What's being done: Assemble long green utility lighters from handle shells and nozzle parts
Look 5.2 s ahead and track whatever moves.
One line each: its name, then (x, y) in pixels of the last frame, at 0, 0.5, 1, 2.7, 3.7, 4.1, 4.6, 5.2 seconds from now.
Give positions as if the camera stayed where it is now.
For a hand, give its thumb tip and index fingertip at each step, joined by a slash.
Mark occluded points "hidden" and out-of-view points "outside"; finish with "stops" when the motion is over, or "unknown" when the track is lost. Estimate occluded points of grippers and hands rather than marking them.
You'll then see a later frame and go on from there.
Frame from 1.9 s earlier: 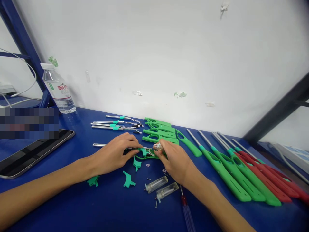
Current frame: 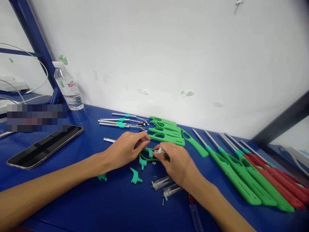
clear plastic fuel tank: (159, 151) (160, 151) (162, 151) hidden (163, 143) stops

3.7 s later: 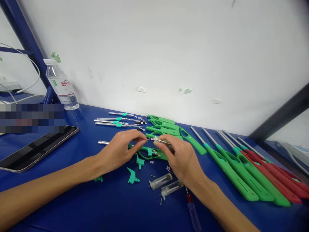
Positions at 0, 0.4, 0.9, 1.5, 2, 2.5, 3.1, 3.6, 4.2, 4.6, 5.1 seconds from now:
right hand: (157, 142)/(157, 143) (158, 143)/(157, 142) (156, 145)/(155, 143) (157, 145)/(155, 144) (158, 143)/(157, 146) (157, 145)/(157, 148) (158, 142)/(158, 146) (156, 145)/(156, 148) stops

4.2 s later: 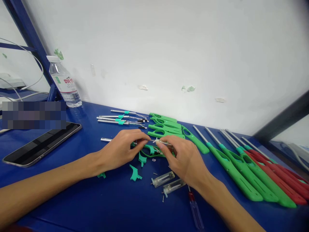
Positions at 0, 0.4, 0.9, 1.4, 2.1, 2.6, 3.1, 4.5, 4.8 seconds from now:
clear plastic fuel tank: (162, 142) (161, 144) (161, 144) (160, 145) (160, 145) (159, 147) stops
left hand: (148, 142)/(152, 143) (149, 144)/(151, 146) (149, 143)/(151, 145) (148, 143)/(152, 144) (149, 145)/(152, 145) (149, 146)/(153, 148) (149, 147)/(153, 150) (148, 144)/(149, 146) (148, 145)/(149, 147)
right hand: (159, 143)/(159, 146) (157, 145)/(157, 147) (157, 145)/(157, 147) (157, 145)/(156, 146) (156, 147)/(155, 146) (156, 150)/(154, 148) stops

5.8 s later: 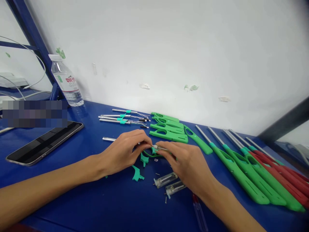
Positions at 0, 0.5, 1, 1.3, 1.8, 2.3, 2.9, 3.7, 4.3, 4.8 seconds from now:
clear plastic fuel tank: (160, 148) (160, 148) (162, 144) (162, 145) (160, 146) (160, 146) (160, 146) (170, 144) (169, 148) (168, 149)
right hand: (160, 151)/(156, 147) (159, 151)/(156, 148) (161, 146)/(158, 145) (161, 147)/(157, 144) (159, 149)/(155, 146) (159, 149)/(155, 146) (159, 149)/(155, 146) (166, 144)/(168, 145) (166, 147)/(168, 150) (166, 147)/(166, 150)

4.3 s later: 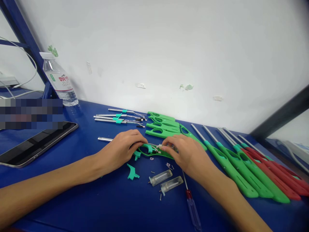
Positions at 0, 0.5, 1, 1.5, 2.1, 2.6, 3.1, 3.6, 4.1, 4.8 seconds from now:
left hand: (143, 142)/(148, 145) (143, 141)/(148, 145) (142, 142)/(148, 145) (151, 153)/(150, 147) stops
right hand: (161, 146)/(163, 148) (162, 146)/(162, 148) (162, 148)/(163, 150) (163, 148)/(164, 150) (163, 148)/(162, 149) (164, 149)/(160, 149) (168, 150)/(159, 149) (165, 149)/(157, 147) (163, 150)/(156, 150) (185, 128)/(182, 128)

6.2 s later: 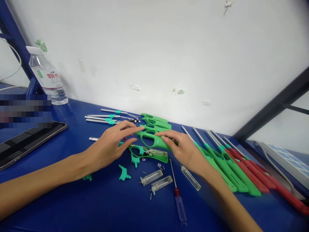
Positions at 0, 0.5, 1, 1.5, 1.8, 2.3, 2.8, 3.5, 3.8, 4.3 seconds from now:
green handle cover shell: (154, 140) (154, 143) (153, 145) (151, 149) (150, 148) (147, 150) (149, 148) stops
left hand: (136, 137)/(146, 127) (136, 137)/(141, 136) (135, 140)/(139, 137) (133, 144)/(137, 144) (123, 144)/(136, 144) (122, 146)/(134, 145) (127, 145)/(139, 141) (134, 143)/(138, 143) (135, 143)/(139, 143) (136, 148)/(139, 144)
right hand: (164, 136)/(154, 136) (156, 145)/(153, 139) (153, 149)/(152, 141) (150, 156)/(151, 149) (148, 155)/(149, 146) (145, 157)/(145, 148) (148, 154)/(148, 146) stops

